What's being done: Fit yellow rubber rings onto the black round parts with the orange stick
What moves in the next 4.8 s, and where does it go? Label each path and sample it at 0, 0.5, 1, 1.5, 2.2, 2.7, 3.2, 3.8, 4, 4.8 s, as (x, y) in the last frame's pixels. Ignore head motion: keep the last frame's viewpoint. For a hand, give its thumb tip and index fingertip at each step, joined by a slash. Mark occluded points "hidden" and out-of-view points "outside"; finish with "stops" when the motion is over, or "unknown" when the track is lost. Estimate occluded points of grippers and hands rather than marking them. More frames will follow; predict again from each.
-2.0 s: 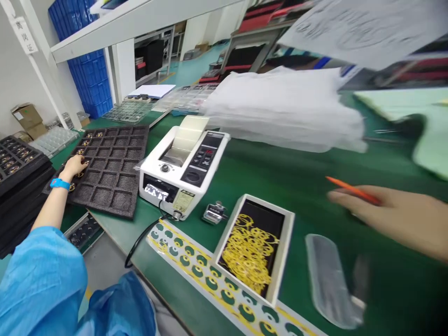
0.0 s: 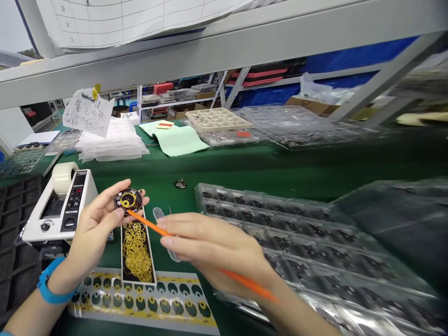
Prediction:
orange stick: (199, 255) (212, 241) (173, 245) (246, 212) (172, 229) (182, 217) (172, 221) (171, 210) (180, 199) (156, 212)
black round part: (128, 201) (147, 211) (140, 206) (143, 220) (155, 218) (155, 214) (158, 219) (131, 193) (129, 191) (136, 203)
yellow ring: (127, 201) (140, 209) (135, 205) (133, 218) (147, 219) (147, 214) (146, 214) (145, 215) (153, 198) hidden
left hand: (126, 206)/(132, 183) (140, 213)/(142, 188) (136, 208)/(138, 190) (146, 217)/(147, 215) (149, 229)/(158, 205) (148, 224)/(153, 200) (151, 229)/(157, 202) (125, 202)/(125, 178) (119, 198)/(117, 174) (116, 197)/(116, 181)
right hand: (175, 245)/(156, 248) (181, 224)/(170, 220) (161, 232)/(144, 231) (222, 200)/(198, 223) (161, 214)/(157, 220) (162, 217)/(162, 226) (162, 213)/(156, 219) (155, 218)/(158, 224) (163, 206)/(162, 212) (157, 218)/(156, 217)

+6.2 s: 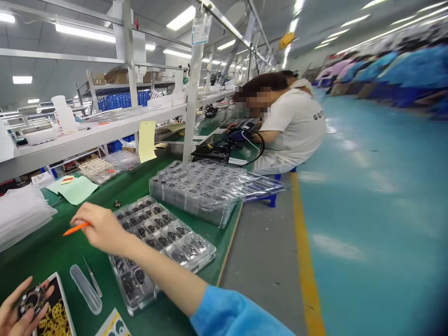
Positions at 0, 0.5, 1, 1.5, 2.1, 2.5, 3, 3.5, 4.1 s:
orange stick: (77, 228) (66, 259) (65, 256) (70, 253) (69, 264) (66, 271) (67, 263) (65, 268) (61, 280)
black round part: hidden hidden hidden (7, 312) (11, 306) (17, 305) (31, 300) (33, 300) (33, 304)
small dark round insert: hidden hidden (55, 242) (59, 241) (52, 253) (37, 280) (37, 295) (35, 300) (34, 302)
right hand: (84, 222)/(73, 224) (50, 248)/(44, 247) (60, 240)/(56, 251) (61, 238)/(57, 247) (57, 247)/(51, 258) (42, 273)/(36, 287) (38, 284)/(45, 292) (38, 290)/(41, 303) (40, 291)/(39, 304)

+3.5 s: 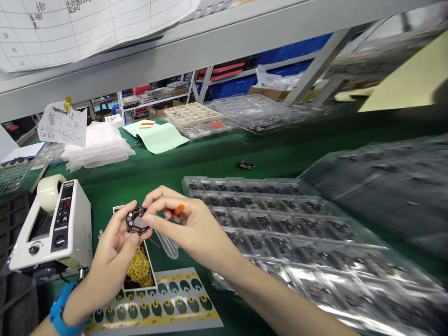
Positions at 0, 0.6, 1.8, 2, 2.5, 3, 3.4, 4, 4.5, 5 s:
orange stick: (179, 210) (172, 220) (155, 210) (154, 211) (163, 244) (165, 252) (166, 253) (162, 250) (167, 239) (169, 247)
black round part: (138, 220) (138, 223) (133, 227) (131, 221) (126, 228) (132, 234) (132, 234) (132, 232) (128, 236) (126, 238)
left hand: (138, 229)/(137, 202) (140, 232)/(136, 207) (134, 223)/(131, 215) (131, 223)/(137, 217) (137, 224)/(129, 217) (132, 232)/(136, 217) (132, 235)/(137, 218) (132, 232)/(136, 218) (135, 228)/(128, 226) (134, 237)/(134, 233)
right hand: (144, 215)/(147, 228) (143, 216)/(145, 228) (135, 218)/(145, 227) (137, 215)/(143, 221) (143, 221)/(133, 226) (142, 227)/(133, 230) (142, 234)/(134, 232) (140, 227)/(135, 227) (142, 222)/(143, 232) (137, 232)/(160, 248)

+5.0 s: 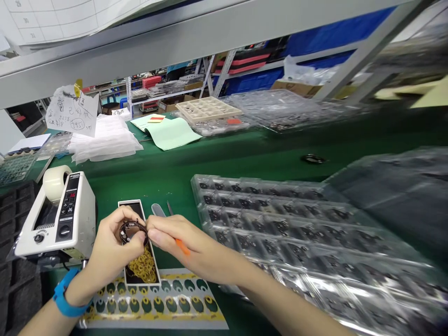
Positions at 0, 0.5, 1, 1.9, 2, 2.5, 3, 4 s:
orange stick: (181, 245) (181, 235) (177, 213) (168, 256) (166, 257) (160, 256) (175, 257) (177, 262)
black round part: (133, 232) (134, 225) (129, 213) (140, 261) (142, 265) (144, 264) (163, 270) (160, 270)
left hand: (142, 232)/(142, 228) (149, 221)/(146, 215) (134, 210)/(138, 215) (44, 274)/(53, 283) (45, 274)/(47, 293) (104, 256)/(100, 279) (156, 266)/(146, 287) (147, 266)/(135, 276)
right hand: (145, 227)/(170, 245) (146, 219)/(162, 238) (145, 205)/(162, 227) (145, 254)/(151, 267) (145, 257)/(150, 269) (151, 257)/(155, 268) (170, 264)/(174, 275) (170, 264)/(176, 280)

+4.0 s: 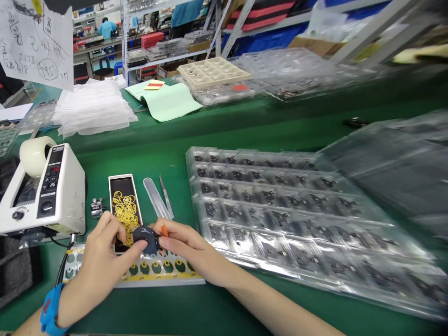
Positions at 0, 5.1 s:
black round part: (146, 240) (222, 121)
left hand: (133, 237)/(121, 247) (112, 181)/(108, 153)

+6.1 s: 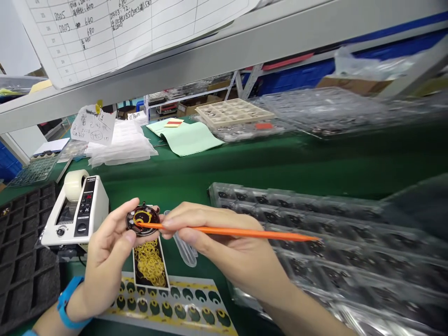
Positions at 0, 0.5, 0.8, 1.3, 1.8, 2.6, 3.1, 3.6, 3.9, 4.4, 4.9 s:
orange stick: (227, 231) (220, 250) (244, 237) (176, 254) (241, 215) (167, 237) (197, 205) (248, 182) outside (339, 252) (308, 201)
black round part: (143, 220) (138, 216) (148, 218) (140, 207) (132, 215) (147, 214) (141, 203) (116, 193) (115, 197) (156, 221) (150, 215)
yellow ring: (142, 219) (138, 216) (147, 219) (140, 207) (130, 213) (146, 214) (153, 214) (154, 220) (154, 220) hidden hidden
left hand: (134, 224)/(136, 199) (131, 220)/(130, 194) (145, 226)/(140, 198) (140, 211)/(135, 193) (141, 211)/(136, 206) (153, 222)/(150, 200) (149, 211)/(143, 194) (125, 198)/(115, 183) (121, 199)/(119, 187) (169, 223)/(161, 212) (156, 218)/(155, 207)
right hand: (169, 226)/(160, 234) (176, 252)/(158, 256) (172, 216)/(165, 216) (153, 228)/(140, 226) (197, 194)/(174, 211) (156, 207)/(152, 213) (159, 212)/(165, 219) (210, 186)/(212, 185) (390, 195)/(374, 200) (355, 255)/(323, 248) (275, 196)/(255, 198)

